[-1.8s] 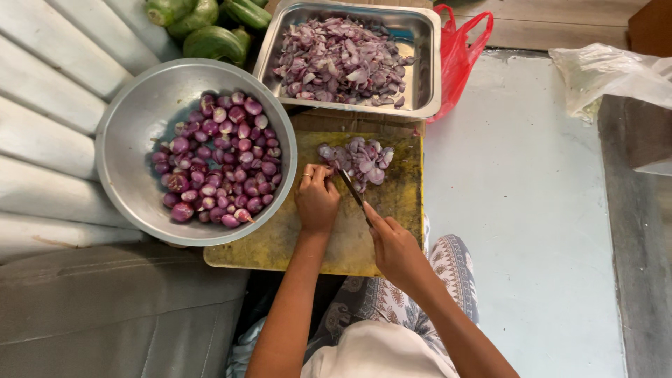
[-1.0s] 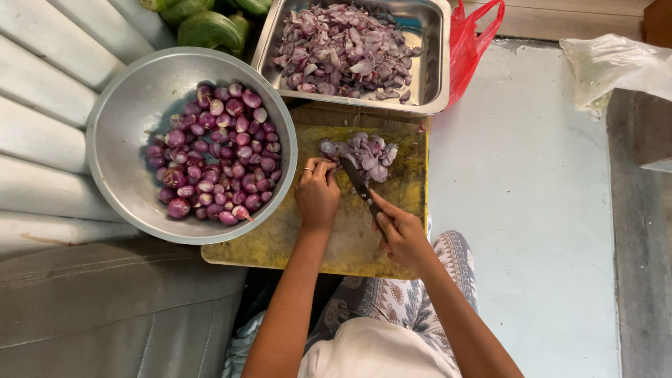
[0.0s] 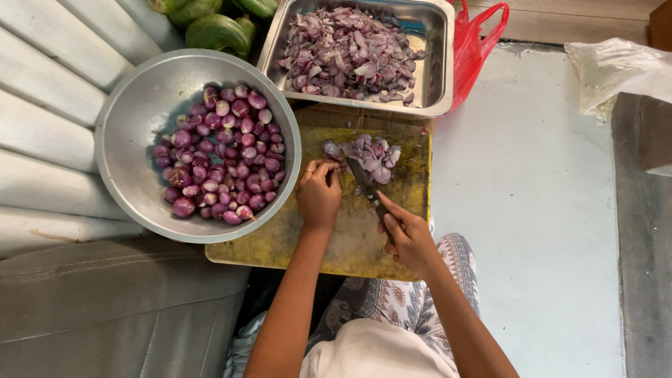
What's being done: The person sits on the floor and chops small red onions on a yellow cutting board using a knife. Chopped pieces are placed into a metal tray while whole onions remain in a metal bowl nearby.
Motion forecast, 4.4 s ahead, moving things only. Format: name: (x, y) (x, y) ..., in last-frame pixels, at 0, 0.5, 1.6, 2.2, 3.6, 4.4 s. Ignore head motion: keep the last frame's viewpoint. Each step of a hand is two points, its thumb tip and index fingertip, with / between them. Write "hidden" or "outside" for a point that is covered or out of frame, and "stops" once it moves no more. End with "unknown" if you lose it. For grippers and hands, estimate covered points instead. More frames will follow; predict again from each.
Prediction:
small black-handled knife: (371, 194) (367, 192) (352, 186) (364, 183) (358, 187) (352, 177)
small peeled red onion: hidden hidden hidden (313, 185) (345, 160) (342, 161)
left hand: (333, 171)/(334, 166) (335, 171)/(335, 167) (279, 187)/(276, 175) (319, 188)/(309, 185) (338, 168)/(341, 161) (347, 168)/(336, 157)
right hand: (386, 217)/(377, 192) (378, 209)/(370, 187) (363, 218)/(362, 190) (370, 217)/(373, 188) (371, 237)/(366, 194) (360, 217)/(359, 180)

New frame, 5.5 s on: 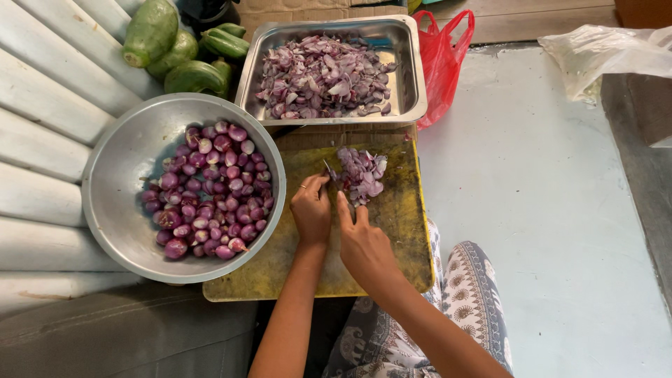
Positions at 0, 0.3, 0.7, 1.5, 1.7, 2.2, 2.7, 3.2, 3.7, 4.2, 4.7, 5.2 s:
small black-handled knife: (337, 184) (336, 181) (352, 199) (351, 198) (344, 196) (347, 206) (345, 198) (341, 190) (346, 198) (337, 182) (349, 198) (344, 194)
right hand: (356, 235)/(344, 193) (351, 231)/(344, 189) (367, 243)/(360, 206) (364, 242)/(359, 206) (363, 246)/(353, 206) (368, 257)/(358, 217) (359, 241)/(355, 207) (356, 229)/(349, 195) (361, 240)/(356, 208) (350, 222)/(344, 187) (365, 245)/(360, 208) (359, 235)/(353, 201)

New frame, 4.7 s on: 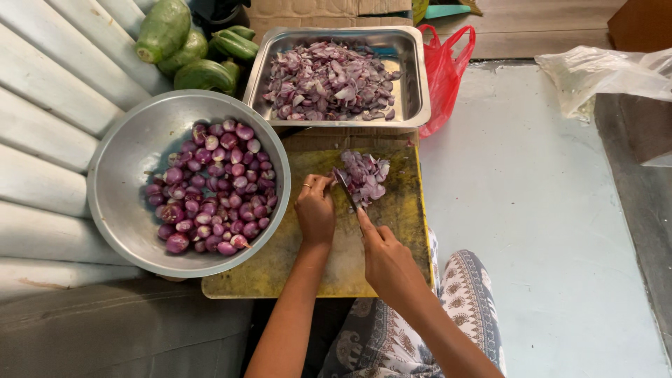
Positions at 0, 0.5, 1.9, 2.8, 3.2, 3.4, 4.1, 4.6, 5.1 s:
small black-handled knife: (352, 198) (347, 195) (344, 204) (337, 193) (344, 204) (342, 206) (344, 207) (349, 209) (341, 199)
right hand: (367, 245)/(362, 209) (360, 236)/(355, 202) (365, 255)/(352, 212) (361, 248)/(346, 204) (362, 251)/(356, 215) (369, 258)/(352, 215) (373, 260)/(355, 220) (373, 258)/(360, 218) (368, 253)/(350, 209)

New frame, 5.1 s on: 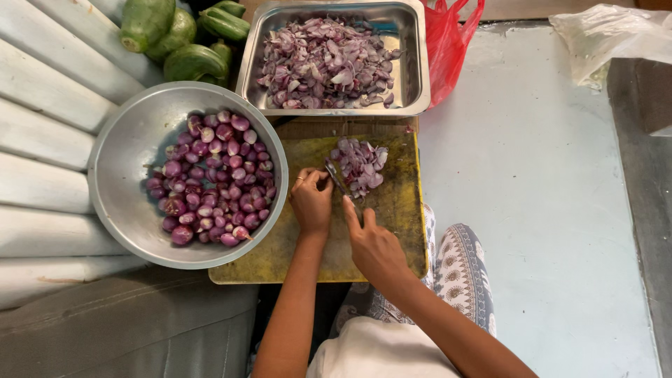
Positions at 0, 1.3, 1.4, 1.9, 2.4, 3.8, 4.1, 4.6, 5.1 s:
small black-handled knife: (341, 187) (350, 192) (354, 187) (342, 187) (347, 190) (346, 188) (349, 187) (343, 188) (356, 191)
right hand: (368, 240)/(350, 197) (369, 235)/(361, 201) (368, 225)/(363, 196) (370, 238)/(351, 196) (366, 230)/(360, 201) (367, 226)/(360, 198) (368, 223)/(359, 193) (369, 233)/(353, 195) (378, 228)/(369, 197)

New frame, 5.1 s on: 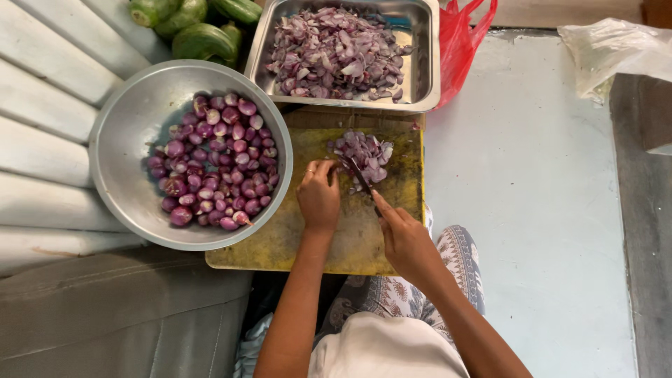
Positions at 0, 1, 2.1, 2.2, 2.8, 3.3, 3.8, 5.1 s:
small black-handled knife: (364, 185) (365, 181) (363, 182) (367, 181) (347, 192) (342, 183) (350, 195) (357, 200)
small peeled red onion: hidden hidden (345, 184) (342, 180) (334, 173) stops
left hand: (334, 168)/(331, 163) (330, 177)/(329, 163) (349, 184)/(343, 173) (342, 183)/(340, 173) (335, 176)/(329, 175) stops
right hand: (383, 223)/(376, 192) (384, 217)/(379, 184) (378, 220)/(374, 189) (381, 219)/(378, 189) (364, 243)/(358, 203) (363, 235)/(351, 192) (373, 252)/(361, 207) (376, 241)/(368, 209)

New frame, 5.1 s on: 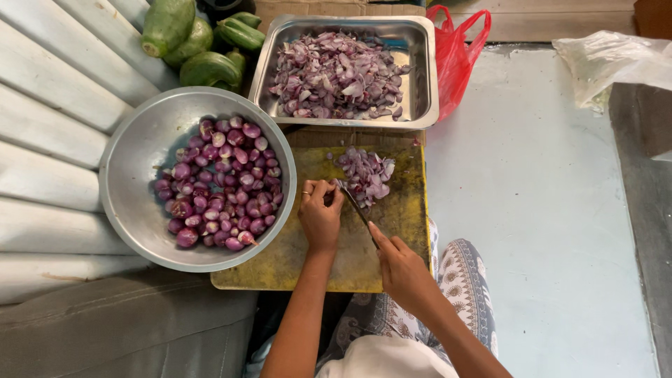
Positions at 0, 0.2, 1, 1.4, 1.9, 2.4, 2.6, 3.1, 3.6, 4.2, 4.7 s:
small black-handled knife: (360, 213) (355, 206) (349, 199) (349, 200) (355, 206) (347, 195) (359, 212) (353, 202) (353, 204) (346, 198) (355, 213)
right hand: (381, 253)/(372, 221) (376, 248)/(369, 216) (376, 250)/(360, 210) (367, 246)/(359, 210) (375, 253)/(368, 217) (366, 237)/(359, 205) (381, 250)/(372, 220) (373, 248)/(365, 213) (371, 246)/(363, 211) (369, 252)/(354, 209) (373, 259)/(368, 224)

